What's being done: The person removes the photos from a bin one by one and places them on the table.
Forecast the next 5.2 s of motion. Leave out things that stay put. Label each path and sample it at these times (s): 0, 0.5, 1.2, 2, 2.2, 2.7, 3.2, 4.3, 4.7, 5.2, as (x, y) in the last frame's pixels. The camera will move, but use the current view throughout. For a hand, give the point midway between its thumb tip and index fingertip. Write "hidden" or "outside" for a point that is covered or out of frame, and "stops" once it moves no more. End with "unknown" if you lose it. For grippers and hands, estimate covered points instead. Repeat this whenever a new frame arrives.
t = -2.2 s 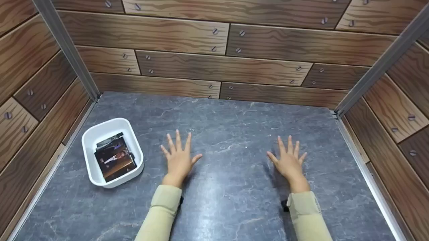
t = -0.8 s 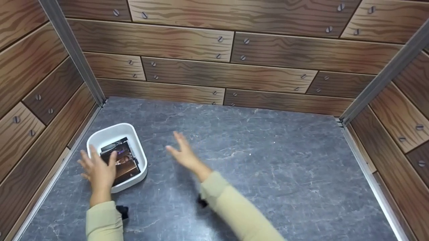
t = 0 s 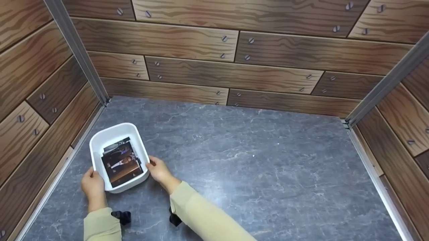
white plastic bin: (119, 157) (140, 152) (204, 150) (221, 157) stops
color photo of man in suit: (122, 165) (142, 160) (201, 158) (216, 165) (216, 165) (217, 163) (215, 164) (217, 163) (216, 155) (246, 122)
left hand: (103, 171) (126, 163) (189, 157) (206, 162) stops
right hand: (155, 161) (173, 158) (233, 163) (253, 165) (248, 152) (233, 154) (228, 159) (230, 158) (232, 152) (261, 126)

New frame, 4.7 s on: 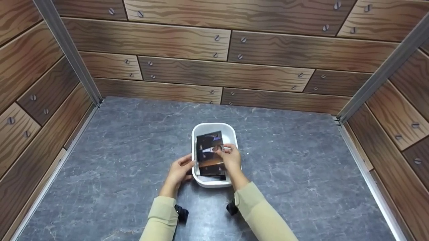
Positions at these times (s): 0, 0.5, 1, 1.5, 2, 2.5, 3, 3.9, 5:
color photo of man in suit: (210, 153) (240, 121) (256, 133) (252, 139) stops
right hand: (227, 150) (254, 124) (266, 134) (265, 141) (267, 140) (266, 124) (229, 142) (222, 153) (227, 146)

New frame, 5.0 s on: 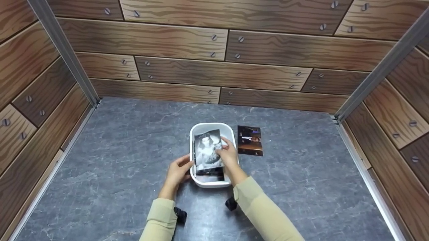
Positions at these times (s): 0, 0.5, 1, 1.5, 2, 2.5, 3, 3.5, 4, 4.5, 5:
black-and-white portrait photo of woman: (208, 150) (244, 126) (276, 138) (276, 142) stops
right hand: (225, 146) (259, 128) (288, 139) (290, 145) (292, 142) (274, 123) (232, 141) (224, 153) stops

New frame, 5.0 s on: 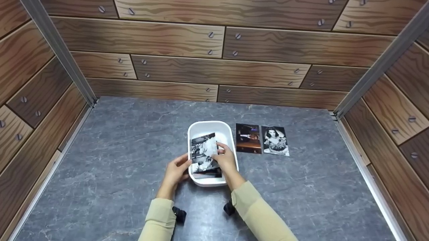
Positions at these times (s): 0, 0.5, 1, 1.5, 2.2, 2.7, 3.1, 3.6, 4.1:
black-and-white photo of white gown scene: (204, 153) (207, 145) (246, 127) (291, 128) (303, 144) (302, 145) stops
right hand: (221, 152) (226, 146) (262, 130) (305, 134) (317, 148) (317, 151) (317, 150) (306, 126) (252, 131)

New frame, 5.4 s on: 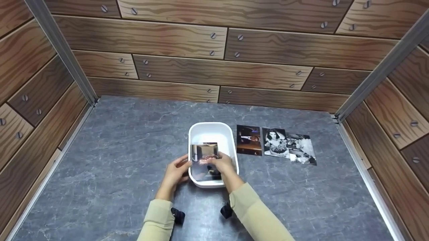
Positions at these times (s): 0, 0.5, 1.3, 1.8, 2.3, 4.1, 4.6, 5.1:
dark warm-toned color photo: (206, 162) (205, 162) (205, 160) (206, 158) (206, 156) hidden hidden (331, 170)

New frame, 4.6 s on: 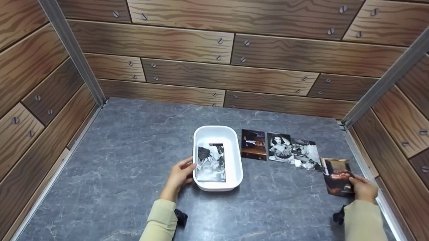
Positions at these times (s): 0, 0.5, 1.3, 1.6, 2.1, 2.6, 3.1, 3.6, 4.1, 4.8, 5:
black-and-white photo of people: (211, 162) (211, 162) (211, 162) (211, 162) (211, 162) (210, 163) (210, 163) (209, 161) (211, 150) (244, 144) (257, 149)

